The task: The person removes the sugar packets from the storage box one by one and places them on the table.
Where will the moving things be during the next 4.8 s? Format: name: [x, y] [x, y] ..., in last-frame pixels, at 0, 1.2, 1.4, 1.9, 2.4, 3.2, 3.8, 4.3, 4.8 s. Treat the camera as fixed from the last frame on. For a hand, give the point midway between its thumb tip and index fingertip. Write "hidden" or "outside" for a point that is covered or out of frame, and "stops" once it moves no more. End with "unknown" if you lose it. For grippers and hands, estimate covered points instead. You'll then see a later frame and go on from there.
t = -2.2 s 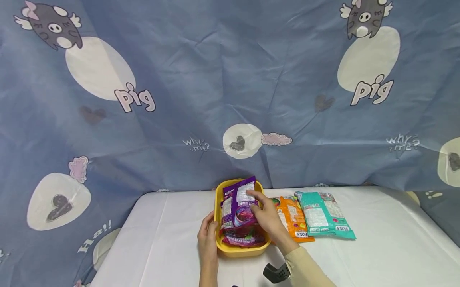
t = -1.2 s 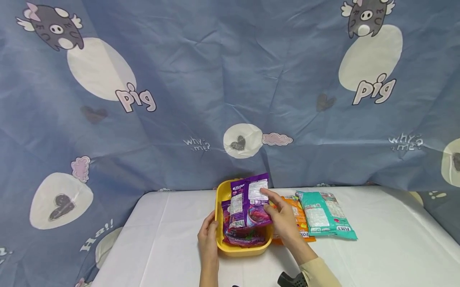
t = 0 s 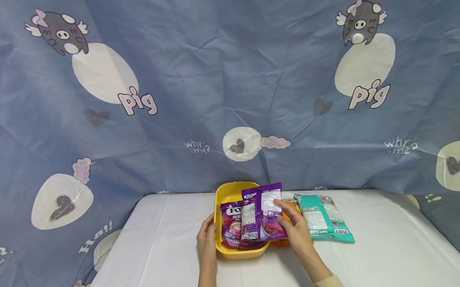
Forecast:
purple Fox's candy packet: [263, 213] [274, 220] [276, 220] [280, 225] [285, 230] [294, 242] [298, 251] [300, 261] hidden
right hand: [272, 209] [284, 215] [286, 216] [290, 220] [295, 224] [305, 236] [307, 245] [309, 254] unknown

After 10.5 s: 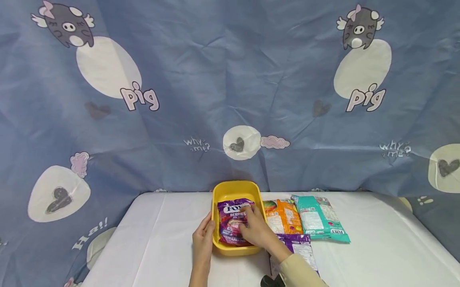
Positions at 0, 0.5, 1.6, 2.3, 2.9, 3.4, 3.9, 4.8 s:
purple Fox's candy packet: [237, 222] [237, 221] [233, 219] [233, 219] [234, 214] [239, 212] [244, 213] [254, 217]
right hand: [235, 217] [235, 214] [234, 211] [234, 209] [238, 205] [244, 203] [252, 204] [261, 208]

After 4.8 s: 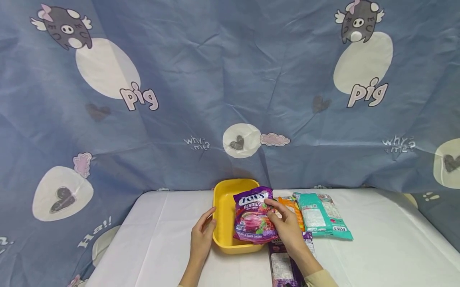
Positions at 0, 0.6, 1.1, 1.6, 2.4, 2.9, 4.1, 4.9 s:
purple Fox's candy packet: [255, 215] [262, 217] [270, 220] [276, 222] [287, 225] [291, 227] [310, 240] [322, 248]
right hand: [262, 206] [269, 206] [276, 209] [282, 209] [293, 212] [298, 214] [318, 226] [329, 235]

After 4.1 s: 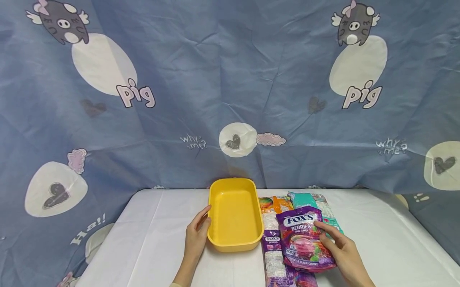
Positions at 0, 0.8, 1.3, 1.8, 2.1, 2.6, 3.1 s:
purple Fox's candy packet: [304, 239] [316, 247] [320, 251] [324, 253] [327, 254] [328, 256] [329, 258]
right hand: [311, 225] [322, 234] [327, 239] [331, 243] [334, 244] [338, 246] [338, 250]

